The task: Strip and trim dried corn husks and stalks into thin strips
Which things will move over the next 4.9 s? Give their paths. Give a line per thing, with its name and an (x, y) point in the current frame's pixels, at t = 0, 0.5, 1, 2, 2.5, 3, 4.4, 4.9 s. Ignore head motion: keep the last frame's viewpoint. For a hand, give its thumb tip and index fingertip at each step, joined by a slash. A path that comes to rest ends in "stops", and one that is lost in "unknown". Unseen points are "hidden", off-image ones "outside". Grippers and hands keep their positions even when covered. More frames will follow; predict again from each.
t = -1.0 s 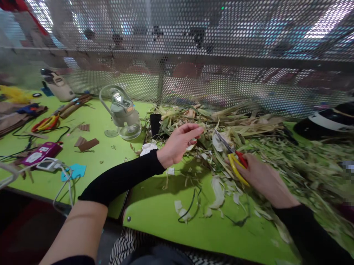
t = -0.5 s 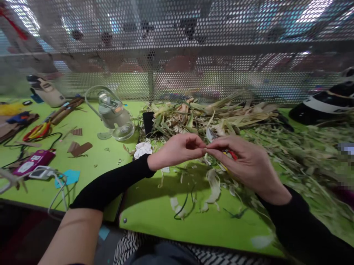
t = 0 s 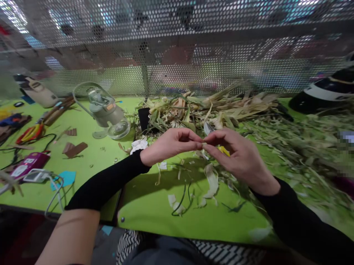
small pale knotted corn husk piece: (202, 144) (201, 144) (206, 141) (199, 139) (199, 141) (196, 139) (195, 150) (198, 153)
thin green husk strip: (183, 200) (183, 200) (183, 200) (183, 200) (183, 200) (183, 200) (203, 151) (205, 150)
left hand: (207, 145)/(201, 144) (207, 146)/(198, 136) (205, 143)/(202, 141) (200, 140)/(197, 138) (201, 141)/(195, 142) (187, 163)/(170, 166) (197, 155)/(195, 147) (199, 158)/(197, 149)
right hand: (202, 144)/(203, 143) (202, 146)/(200, 144) (201, 142)/(204, 143) (197, 138)/(201, 141) (198, 140)/(199, 143) (196, 140)/(198, 143) (203, 154)/(205, 152) (203, 154)/(204, 156)

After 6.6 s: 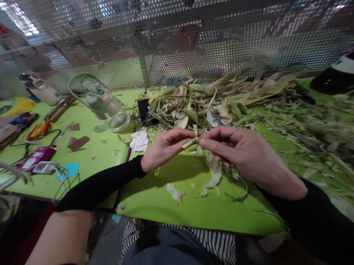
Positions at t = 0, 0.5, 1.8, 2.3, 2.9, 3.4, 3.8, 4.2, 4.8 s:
small pale knotted corn husk piece: (195, 141) (196, 142) (194, 145) (194, 152) (195, 136) (198, 134) (203, 131) (194, 139) (197, 136)
left hand: (196, 142)/(197, 136) (198, 149)/(199, 142) (204, 150)/(195, 151) (190, 156)/(188, 155) (175, 117)/(177, 110) (180, 134)/(183, 134) (181, 126)/(180, 121) (190, 136)/(188, 138) (189, 139)/(187, 139)
right hand: (194, 141)/(198, 144) (192, 142)/(199, 147) (191, 143)/(194, 145) (196, 153)/(202, 159) (192, 138)/(202, 140) (194, 133)/(205, 137) (199, 131)/(210, 135) (190, 139)/(200, 145) (193, 134)/(206, 139)

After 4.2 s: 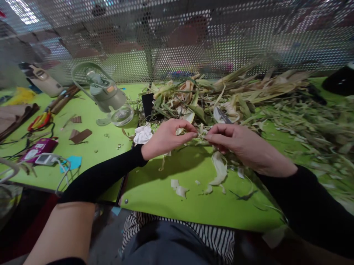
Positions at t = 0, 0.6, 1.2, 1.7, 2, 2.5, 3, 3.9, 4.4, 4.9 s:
small pale knotted corn husk piece: (202, 135) (205, 133) (207, 132) (232, 120) (217, 129) (206, 138) (199, 137) (203, 139) (190, 133) (187, 131)
thin green husk strip: hidden hidden (181, 162) (185, 135) (182, 143) (177, 161) (174, 162) (176, 164) (173, 173) (172, 171)
left hand: (197, 133)/(195, 135) (196, 135)/(194, 136) (199, 131)/(186, 143) (179, 119)/(174, 126) (210, 132)/(207, 127) (207, 142)/(203, 143) (207, 140)/(203, 146) (210, 145)/(203, 144) (198, 138)/(193, 139) (190, 135)/(186, 134)
right hand: (198, 135)/(208, 142) (202, 131)/(215, 136) (206, 128)/(217, 136) (234, 119)/(240, 125) (213, 125)/(226, 135) (197, 140)/(213, 146) (208, 145)/(200, 140) (208, 145)/(211, 155) (229, 145)/(226, 142) (250, 191)/(250, 195)

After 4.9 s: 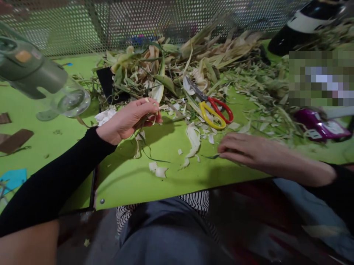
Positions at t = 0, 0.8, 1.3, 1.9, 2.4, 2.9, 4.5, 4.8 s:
small pale knotted corn husk piece: (157, 106) (140, 79) (142, 76) (154, 80) (119, 55) (120, 66) (144, 84) (164, 103)
thin green husk strip: (148, 153) (132, 122) (132, 121) (135, 128) (118, 115) (115, 120) hidden hidden
long thin green husk strip: (215, 156) (197, 87) (205, 75) (123, 71) hidden (229, 19) (176, 101) (172, 104)
left hand: (161, 109)/(156, 109) (137, 78)/(135, 77) (142, 80)/(138, 79) (154, 80)/(150, 81) (118, 55)/(115, 55) (119, 66)/(116, 68) (148, 87)/(143, 87) (167, 103)/(162, 104)
right hand: (220, 152)/(220, 155) (197, 91)/(199, 92) (204, 83)/(210, 84) (136, 39)/(141, 48) unknown

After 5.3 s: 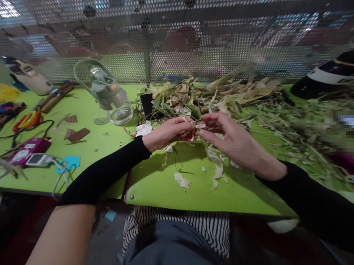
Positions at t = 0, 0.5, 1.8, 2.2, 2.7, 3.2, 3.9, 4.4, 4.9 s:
small pale knotted corn husk piece: (196, 125) (194, 122) (200, 121) (204, 129) (200, 127) (209, 137) (205, 131) (203, 133) (203, 127)
long thin green husk strip: (206, 131) (202, 133) (204, 131) (205, 132) (230, 130) (230, 128) (231, 126) hidden hidden
left hand: (198, 126)/(193, 127) (197, 122)/(190, 123) (204, 122)/(198, 122) (203, 129)/(201, 128) (198, 129)/(199, 128) (200, 145)/(203, 143) (203, 132)/(198, 124) (205, 133)/(205, 131) (207, 133)/(200, 127)
right hand: (197, 130)/(198, 125) (205, 129)/(206, 137) (200, 133)/(206, 143) (205, 133)/(205, 142) (272, 111)/(259, 123) (212, 137)/(216, 151) unknown

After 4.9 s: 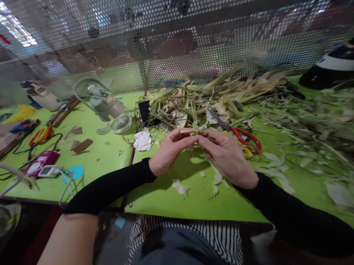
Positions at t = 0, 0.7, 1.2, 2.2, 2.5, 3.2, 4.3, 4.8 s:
small pale knotted corn husk piece: (195, 132) (179, 123) (191, 129) (189, 135) (185, 134) (189, 139) (198, 136) (187, 127)
long thin green husk strip: hidden (183, 142) (206, 116) (209, 127) (197, 115) (199, 127) (222, 140) (226, 126)
left hand: (198, 137)/(193, 132) (179, 116)/(177, 122) (193, 132)/(187, 133) (188, 134)/(186, 138) (183, 130)/(181, 133) (188, 136)/(186, 140) (197, 138)/(192, 142) (185, 128)/(181, 129)
right hand: (193, 135)/(192, 141) (184, 149)/(185, 155) (193, 128)/(197, 132) (187, 134)/(191, 141) (185, 143)/(191, 149) (191, 139)/(190, 142) (194, 131)/(196, 134) unknown

